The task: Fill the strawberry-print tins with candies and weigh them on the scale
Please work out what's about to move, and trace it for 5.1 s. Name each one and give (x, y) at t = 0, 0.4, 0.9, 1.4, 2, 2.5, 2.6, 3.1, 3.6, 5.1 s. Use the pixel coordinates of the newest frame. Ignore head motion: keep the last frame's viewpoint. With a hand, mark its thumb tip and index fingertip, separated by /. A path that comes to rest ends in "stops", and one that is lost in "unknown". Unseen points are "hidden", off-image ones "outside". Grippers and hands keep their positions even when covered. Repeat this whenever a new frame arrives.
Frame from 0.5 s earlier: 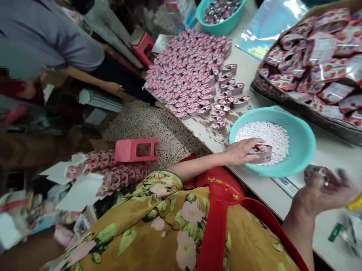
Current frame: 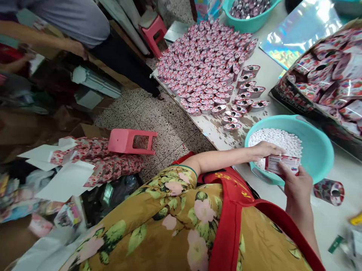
strawberry-print tin: (282, 164) (297, 173) (298, 170) (222, 132) stops
strawberry-print tin: (329, 191) (329, 191) (329, 191) (329, 191) (327, 195) (348, 207) (350, 210) (321, 195) (317, 193) (287, 164)
right hand: (279, 163)/(284, 161) (289, 175)/(299, 168) (278, 174)/(286, 162) (308, 201)/(343, 210) (311, 194)/(329, 205) (335, 203)/(346, 210) (338, 207)/(349, 214) (320, 199)/(338, 209) (348, 244)/(336, 238) (284, 166)/(293, 164)

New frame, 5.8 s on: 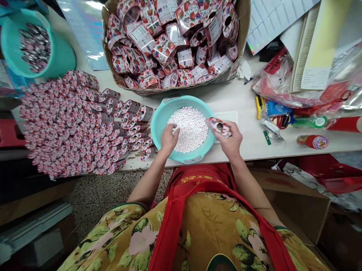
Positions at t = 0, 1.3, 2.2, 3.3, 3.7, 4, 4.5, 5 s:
strawberry-print tin: (219, 128) (229, 122) (229, 122) (156, 155) (153, 141) (154, 143) (151, 151) (151, 151)
strawberry-print tin: hidden hidden hidden (225, 21) (220, 18) (217, 14) (206, 132) (208, 130)
left hand: (179, 130)/(178, 128) (223, 124)/(224, 124) (188, 133)/(188, 131) (154, 157)/(151, 155) (158, 149)/(155, 142) (160, 141)/(155, 134) (195, 139)/(188, 131) (198, 135)/(196, 135)
right hand: (213, 129)/(220, 121) (255, 140)/(258, 138) (253, 141)/(255, 139) (212, 131)/(218, 128) (206, 37)/(228, 10) (211, 21)/(225, 2) (200, 136)/(208, 129) (201, 133)/(209, 124)

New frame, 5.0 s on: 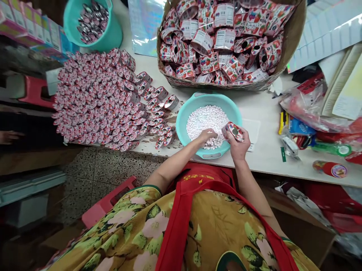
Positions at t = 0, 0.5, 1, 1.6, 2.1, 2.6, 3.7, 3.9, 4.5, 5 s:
strawberry-print tin: (234, 132) (214, 135) (214, 133) (217, 129) (219, 128) (226, 132) (255, 132) stops
strawberry-print tin: hidden hidden hidden hidden hidden (274, 56) (274, 56) (274, 56) (267, 46) (215, 132)
left hand: (218, 135)/(216, 135) (212, 116)/(211, 120) (212, 107)/(209, 117) (218, 104)/(215, 115) (220, 101)/(219, 111) (210, 103)/(211, 109) (205, 144)/(201, 144) (209, 130)/(206, 133) (201, 114)/(204, 116) (206, 109)/(205, 117)
right hand: (227, 133)/(235, 127) (209, 138)/(212, 131) (208, 135)/(212, 128) (211, 132)/(215, 126) (212, 129)/(216, 123) (221, 135)/(225, 127) (218, 141)/(216, 138) (238, 120)/(237, 117) (256, 57)/(277, 40) (213, 135)/(213, 126)

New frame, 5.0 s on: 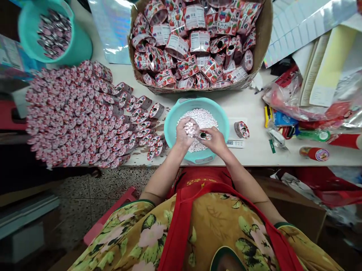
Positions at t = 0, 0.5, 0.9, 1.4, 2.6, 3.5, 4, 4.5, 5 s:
strawberry-print tin: (242, 129) (242, 129) (242, 129) (242, 129) (242, 129) (226, 109) (200, 134) (205, 140) (224, 147)
strawberry-print tin: (204, 135) (200, 136) (202, 133) (205, 132) (207, 137) (242, 125) (240, 127) stops
left hand: (189, 116)/(191, 123) (193, 113)/(193, 123) (196, 110)/(196, 122) (199, 109)/(199, 121) (204, 115)/(207, 126) (229, 114)/(227, 101) (192, 121)/(197, 126) (204, 131)/(201, 127) (199, 131)/(199, 133)
right hand: (202, 139)/(201, 130) (196, 139)/(197, 132) (197, 137)/(199, 131) (199, 137)/(201, 130) (201, 139)/(203, 134) (240, 126)/(246, 121) (197, 140)/(203, 130) (201, 146)/(206, 137) (219, 154)/(224, 143)

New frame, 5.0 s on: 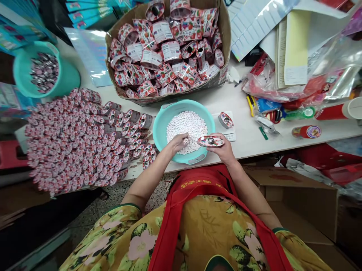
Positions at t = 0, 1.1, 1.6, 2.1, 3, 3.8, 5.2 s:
strawberry-print tin: (210, 141) (254, 143) (254, 143) (255, 147) (230, 121) (224, 121) (164, 138)
strawberry-print tin: (226, 120) (226, 120) (226, 120) (226, 120) (131, 132) hidden hidden
left hand: (189, 132)/(188, 134) (223, 121)/(229, 119) (225, 119)/(228, 117) (217, 121)/(218, 120) (133, 134)/(132, 137) (174, 128)/(177, 126) (164, 143)/(157, 137)
right hand: (206, 149)/(211, 137) (248, 145)/(255, 140) (249, 146)/(258, 141) (248, 150)/(258, 145) (224, 123)/(235, 119) (235, 145)/(238, 143) (188, 144)/(188, 145)

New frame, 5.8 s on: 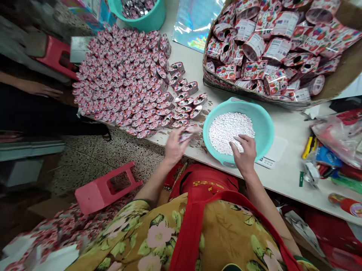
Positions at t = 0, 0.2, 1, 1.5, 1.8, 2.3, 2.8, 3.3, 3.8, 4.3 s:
strawberry-print tin: (188, 133) (159, 138) (170, 133) stops
strawberry-print tin: hidden hidden hidden hidden (325, 62) (322, 67) (301, 85) (250, 146) (244, 143) (248, 143)
left hand: (189, 139)/(186, 128) (163, 141)/(157, 133) (248, 128)/(246, 120) (227, 144)/(225, 135) (241, 156)/(229, 144) unknown
right hand: (233, 143)/(235, 138) (257, 153)/(263, 148) (273, 149)/(277, 144) (264, 144)/(272, 135) (267, 145)/(273, 137) (301, 80)/(303, 79) (297, 92)/(305, 85) (243, 147)/(245, 140) (237, 144)/(240, 139) (241, 144)/(243, 138)

